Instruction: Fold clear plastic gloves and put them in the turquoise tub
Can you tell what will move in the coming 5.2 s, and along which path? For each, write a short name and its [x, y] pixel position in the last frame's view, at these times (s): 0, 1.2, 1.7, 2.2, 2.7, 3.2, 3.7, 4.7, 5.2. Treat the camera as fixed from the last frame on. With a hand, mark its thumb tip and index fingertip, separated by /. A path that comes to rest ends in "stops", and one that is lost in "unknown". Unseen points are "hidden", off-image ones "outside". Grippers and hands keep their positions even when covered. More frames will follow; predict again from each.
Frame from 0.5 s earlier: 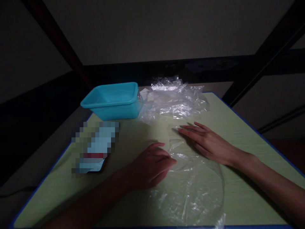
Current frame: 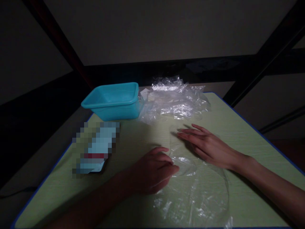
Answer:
left hand: [169, 173]/[179, 173] [160, 150]/[169, 141] [164, 159]/[175, 156] [168, 163]/[178, 161] [161, 150]/[168, 146] [171, 169]/[179, 155] [174, 183]/[185, 162] [171, 177]/[183, 164] [171, 177]/[183, 165]
right hand: [191, 145]/[175, 135] [196, 140]/[180, 129] [200, 136]/[184, 132] [198, 138]/[182, 133] [195, 141]/[179, 130] [191, 144]/[176, 134] [184, 157]/[172, 136] [193, 151]/[186, 141] [203, 162]/[211, 162]

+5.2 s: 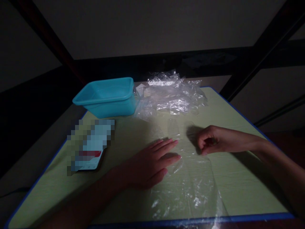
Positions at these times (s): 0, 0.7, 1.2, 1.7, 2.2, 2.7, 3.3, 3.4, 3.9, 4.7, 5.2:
clear plastic glove: [185, 169] [186, 170] [185, 170] [185, 170] [184, 170] [184, 170] [180, 175] [180, 174] [182, 173] [182, 171] [182, 170]
left hand: [167, 172]/[179, 159] [175, 169]/[184, 153] [175, 169]/[184, 153] unknown
right hand: [199, 155]/[206, 156] [196, 155]/[203, 158] [197, 155]/[203, 158] [194, 154]/[204, 157] [197, 154]/[203, 158] [194, 151]/[207, 156] outside/[199, 185] [216, 224]/[195, 190] [222, 217]/[199, 197] [228, 192]/[207, 180] [224, 181]/[201, 172]

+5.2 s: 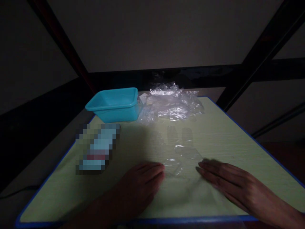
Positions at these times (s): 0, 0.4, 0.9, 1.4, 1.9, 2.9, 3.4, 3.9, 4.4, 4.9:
clear plastic glove: [180, 170] [182, 169] [181, 156] [180, 151] [177, 148] [178, 147] [177, 147] [176, 147] [175, 147] [174, 146]
left hand: [157, 185]/[166, 177] [156, 176]/[167, 173] [157, 155]/[159, 161] [156, 147]/[156, 150] [158, 153]/[157, 142] [169, 199]/[175, 161] [168, 196]/[174, 158] [169, 197]/[174, 159] [169, 196]/[172, 162] unknown
right hand: [218, 182]/[197, 172] [214, 174]/[197, 168] [202, 155]/[204, 166] [196, 149]/[204, 158] [192, 146]/[194, 146] [195, 146]/[193, 139] [194, 145]/[194, 137] [185, 152]/[186, 150] [184, 153]/[185, 153] [183, 158]/[186, 161]

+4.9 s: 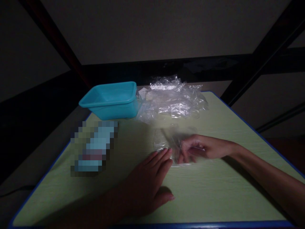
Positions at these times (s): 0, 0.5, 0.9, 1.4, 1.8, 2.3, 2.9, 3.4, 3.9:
right hand: [186, 159]/[189, 162] [200, 155]/[191, 162] [190, 155]/[189, 163] [192, 157]/[190, 165] [204, 133]/[197, 132] [205, 154]/[204, 139] [207, 158]/[203, 143] [206, 169]/[197, 157] [191, 200]/[185, 162]

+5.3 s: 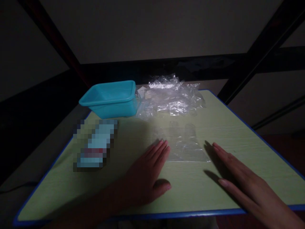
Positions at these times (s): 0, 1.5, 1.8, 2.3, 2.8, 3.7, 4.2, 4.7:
left hand: [167, 184]/[171, 150] [184, 153]/[196, 144] [185, 155]/[196, 146] stops
right hand: [219, 177]/[215, 148] [224, 144]/[214, 143] [224, 152]/[214, 146] [226, 149]/[214, 146] [224, 176]/[212, 165] [224, 157]/[217, 153] [212, 150]/[207, 147] [209, 148]/[204, 146]

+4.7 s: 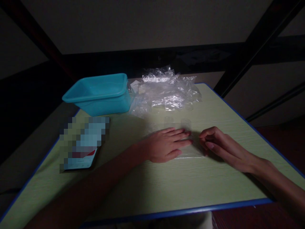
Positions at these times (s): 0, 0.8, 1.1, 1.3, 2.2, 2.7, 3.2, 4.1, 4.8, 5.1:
clear plastic glove: [174, 140] [174, 140] [173, 140] [173, 140] [164, 139] [167, 139] stops
left hand: [181, 153]/[191, 142] [181, 154]/[191, 140] [183, 153]/[191, 134] [175, 144]/[183, 124] [146, 152]/[158, 136] [162, 186]/[171, 152] [163, 189]/[172, 157] [159, 191]/[164, 158] [157, 181]/[162, 145] [154, 169]/[156, 140]
right hand: [205, 143]/[200, 141] [199, 152]/[194, 144] [201, 151]/[196, 143] [201, 141]/[197, 139] [167, 149]/[159, 127] [167, 151]/[159, 132] [168, 150]/[160, 132] [171, 155]/[161, 131] [178, 142]/[169, 121] [177, 145]/[169, 122]

